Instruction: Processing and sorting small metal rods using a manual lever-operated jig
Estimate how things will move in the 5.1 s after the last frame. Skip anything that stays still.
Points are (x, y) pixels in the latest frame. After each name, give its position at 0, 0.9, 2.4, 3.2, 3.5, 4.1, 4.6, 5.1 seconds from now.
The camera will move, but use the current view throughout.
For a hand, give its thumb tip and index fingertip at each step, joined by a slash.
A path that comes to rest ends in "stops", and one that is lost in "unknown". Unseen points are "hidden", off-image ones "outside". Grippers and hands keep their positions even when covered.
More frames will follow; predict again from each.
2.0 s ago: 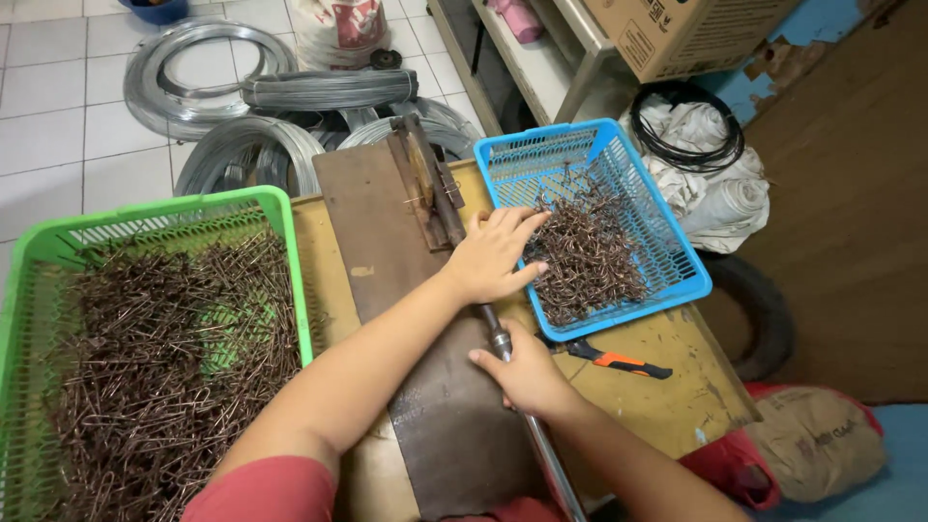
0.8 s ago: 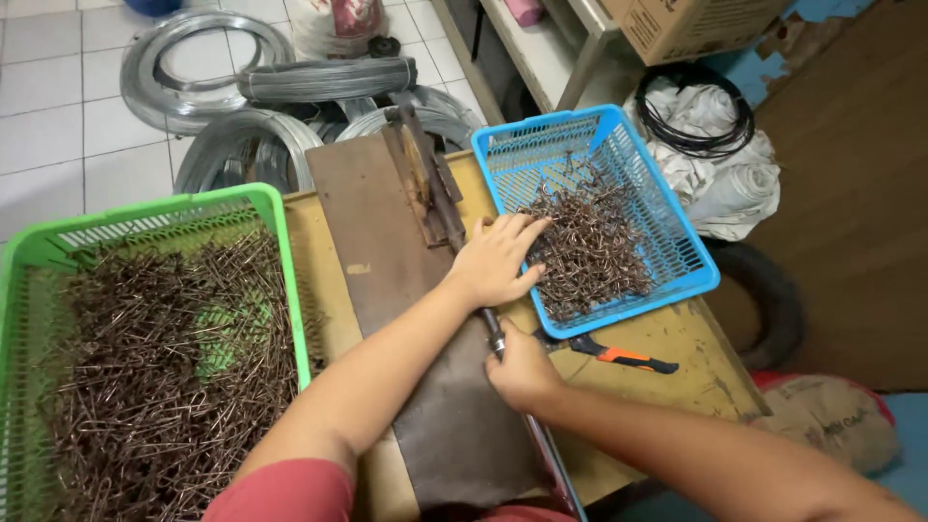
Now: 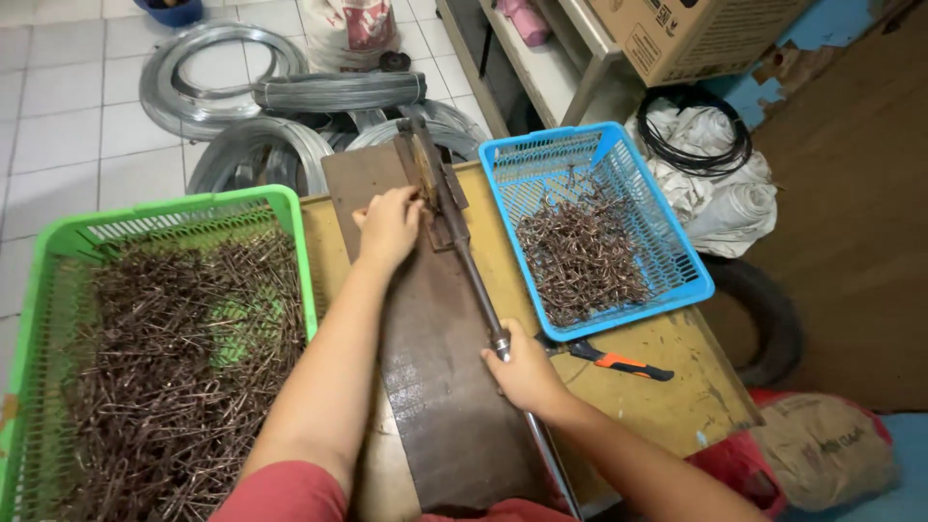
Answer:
long steel jig lever: (494, 328) (498, 292) (489, 323) (486, 322) (487, 324) (492, 321) stops
small copper-colored wire rods: (426, 202) (422, 210) (443, 229) (488, 257) hidden hidden hidden hidden
left hand: (420, 202)/(418, 190) (423, 214)/(423, 206) (442, 236)/(454, 216) (494, 273)/(497, 259) (542, 275)/(549, 242) (421, 252)/(405, 218) (269, 305)/(262, 299) (263, 299)/(268, 302)
right hand: (486, 356)/(493, 338) (492, 316)/(500, 272) (476, 338)/(481, 324) (475, 341)/(480, 326) (475, 340)/(484, 330) (476, 343)/(478, 327) stops

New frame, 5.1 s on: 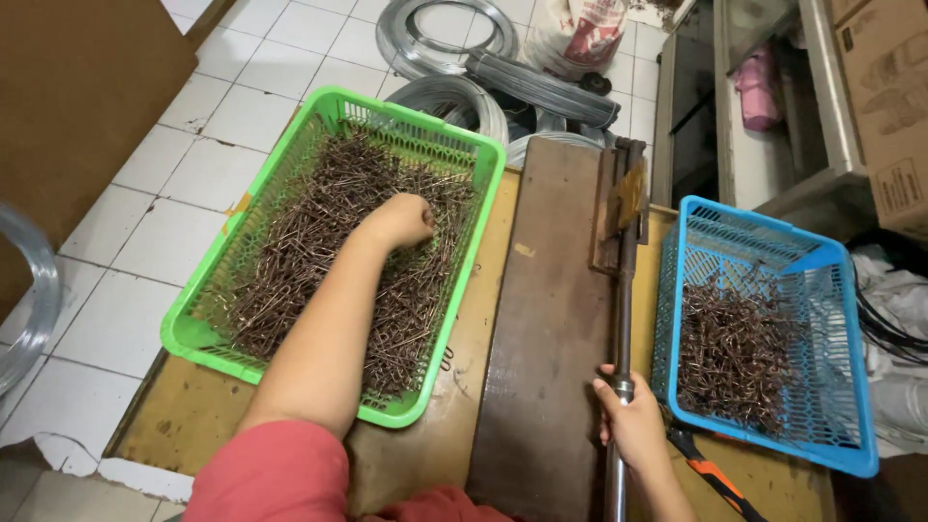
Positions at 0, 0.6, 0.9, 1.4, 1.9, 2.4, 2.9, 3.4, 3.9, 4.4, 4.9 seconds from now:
long steel jig lever: (622, 371) (622, 372) (619, 372) (658, 342) (663, 337) (660, 337) (638, 359) (637, 357) (634, 364) stops
small copper-colored wire rods: hidden (462, 218) (487, 210) (554, 207) (580, 207) (587, 214) (597, 219) (599, 217) (617, 217) stops
left hand: (429, 235)/(430, 239) (467, 217)/(478, 211) (490, 215)/(493, 206) (560, 197)/(553, 194) (565, 191)/(556, 192) (579, 198)/(568, 200) (590, 205)/(579, 204) (587, 207)/(577, 207) (606, 210)/(595, 210) (594, 215)/(587, 204) (597, 215)/(590, 205)
right hand: (596, 382)/(600, 371) (597, 383)/(599, 373) (594, 380)/(598, 372) (639, 363)/(662, 325) (644, 354)/(665, 312) (640, 355)/(659, 315) (615, 378)/(642, 340) (619, 372)/(627, 346) (617, 373)/(628, 346) stops

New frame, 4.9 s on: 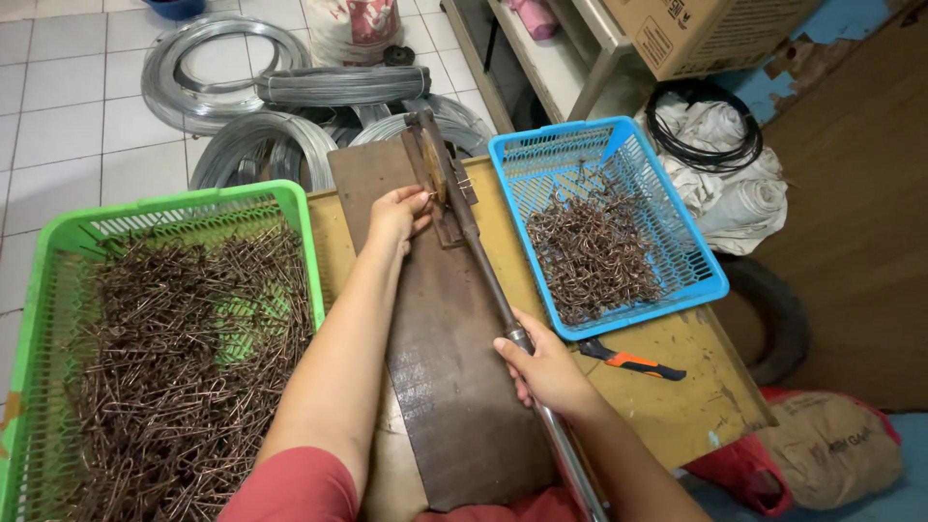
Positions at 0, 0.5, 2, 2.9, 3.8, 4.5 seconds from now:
left hand: (428, 194)/(420, 187) (429, 193)/(421, 186) (429, 192)/(430, 189) (427, 192)/(429, 187) (425, 193)/(428, 187) (553, 262)/(556, 211)

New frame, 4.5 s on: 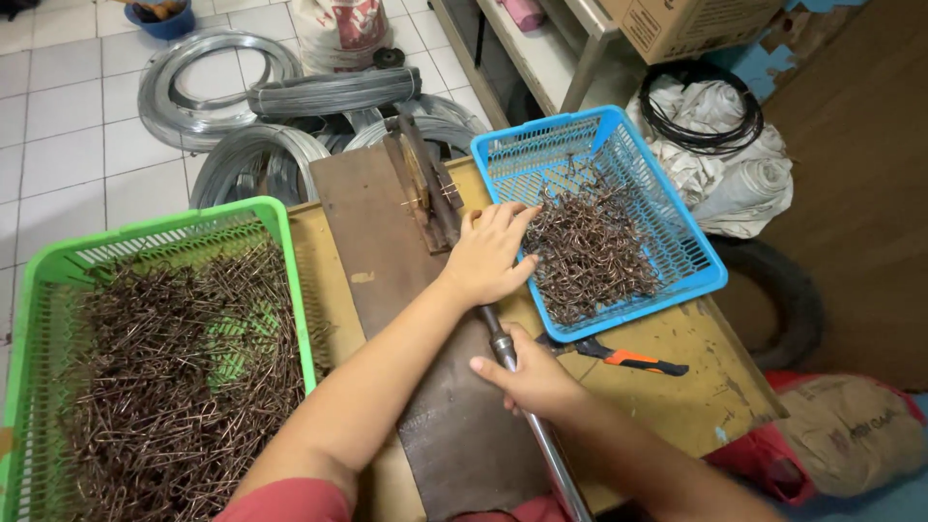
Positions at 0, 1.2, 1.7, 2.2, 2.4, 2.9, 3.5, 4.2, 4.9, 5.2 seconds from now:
long steel jig lever: (494, 328) (498, 332) (496, 333) (498, 335) (497, 336) (505, 298) (495, 335) (498, 333) (489, 332) (490, 331)
small copper-colored wire rods: (431, 196) (431, 196) (424, 202) (419, 206) (416, 205) (427, 222) (410, 226) (412, 243) hidden hidden
left hand: (535, 264)/(536, 211) (537, 266)/(540, 217) (470, 235)/(459, 216) (411, 210)/(415, 200) (409, 208)/(415, 199) (416, 218)/(420, 215) (406, 200)/(402, 202) (422, 212)/(426, 219) (558, 221)/(549, 208) (480, 284)/(467, 249)
right hand: (478, 364)/(490, 333) (496, 360)/(496, 348) (494, 358)/(499, 350) (486, 365)/(488, 346) (485, 357)/(497, 320) (496, 319)/(508, 273) (483, 354)/(492, 315) (485, 349)/(491, 322) (474, 351)/(487, 324) (473, 350)/(486, 322)

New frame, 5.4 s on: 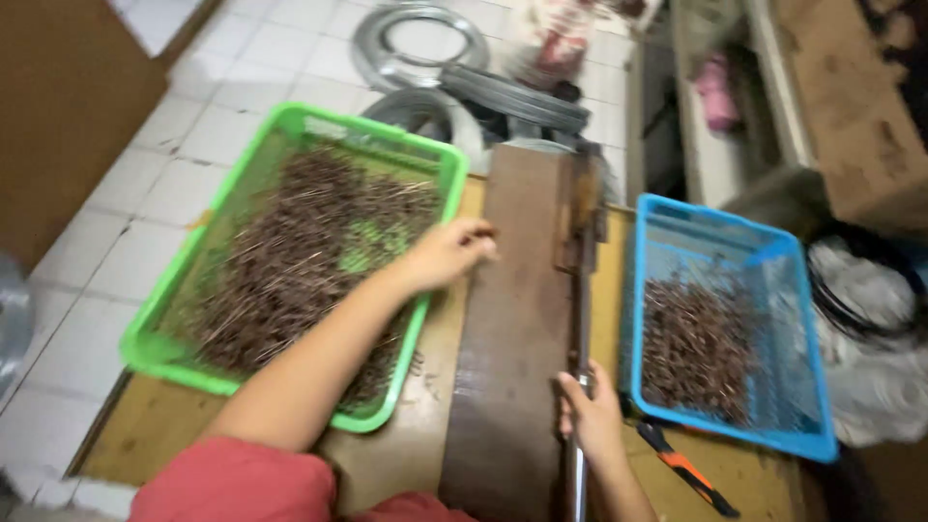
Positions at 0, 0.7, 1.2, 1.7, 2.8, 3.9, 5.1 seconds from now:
long steel jig lever: (583, 367) (591, 356) (587, 356) (589, 359) (621, 321) (594, 350) (598, 349)
small copper-colored wire rods: hidden hidden (385, 197) (404, 191) (551, 203) (579, 213) (598, 205)
left hand: (494, 245)/(496, 231) (366, 242)/(377, 238) (384, 193)/(383, 205) (392, 197)/(398, 198) (530, 188)/(530, 190) (564, 205)/(560, 209) (583, 185)/(577, 175)
right hand: (563, 376)/(578, 356) (573, 366)/(581, 358) (570, 367)/(576, 354) (572, 370)/(579, 356) (606, 345)/(621, 299) (577, 365)/(600, 325) (579, 362)/(603, 324)

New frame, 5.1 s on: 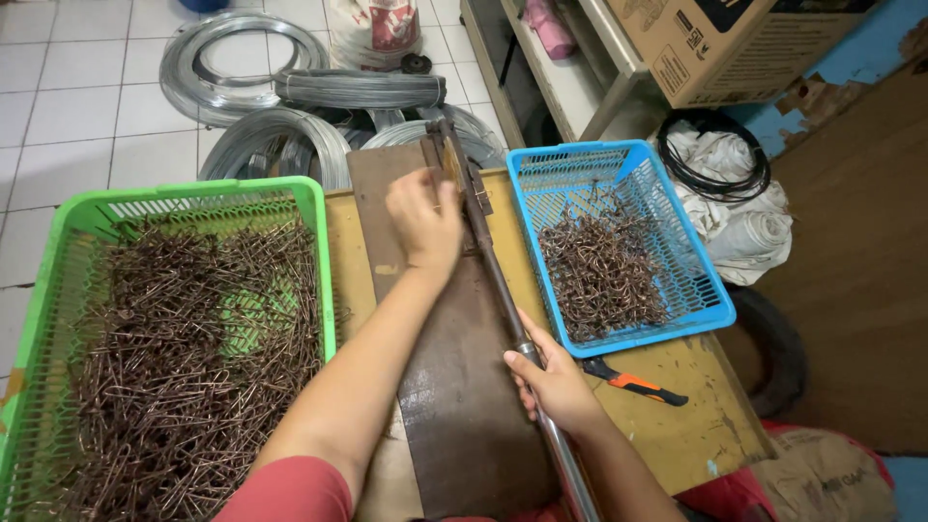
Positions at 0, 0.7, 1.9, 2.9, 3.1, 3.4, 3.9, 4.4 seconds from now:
left hand: (444, 183)/(435, 175) (561, 277)/(556, 235) (440, 208)/(444, 204) (568, 286)/(567, 229) (565, 294)/(570, 240) (557, 296)/(567, 248) stops
right hand: (507, 356)/(517, 307) (502, 354)/(513, 312) (507, 358)/(513, 312) (505, 355)/(517, 310) (500, 356)/(508, 355) (496, 358)/(505, 365) (500, 363)/(511, 362) (503, 358)/(512, 359)

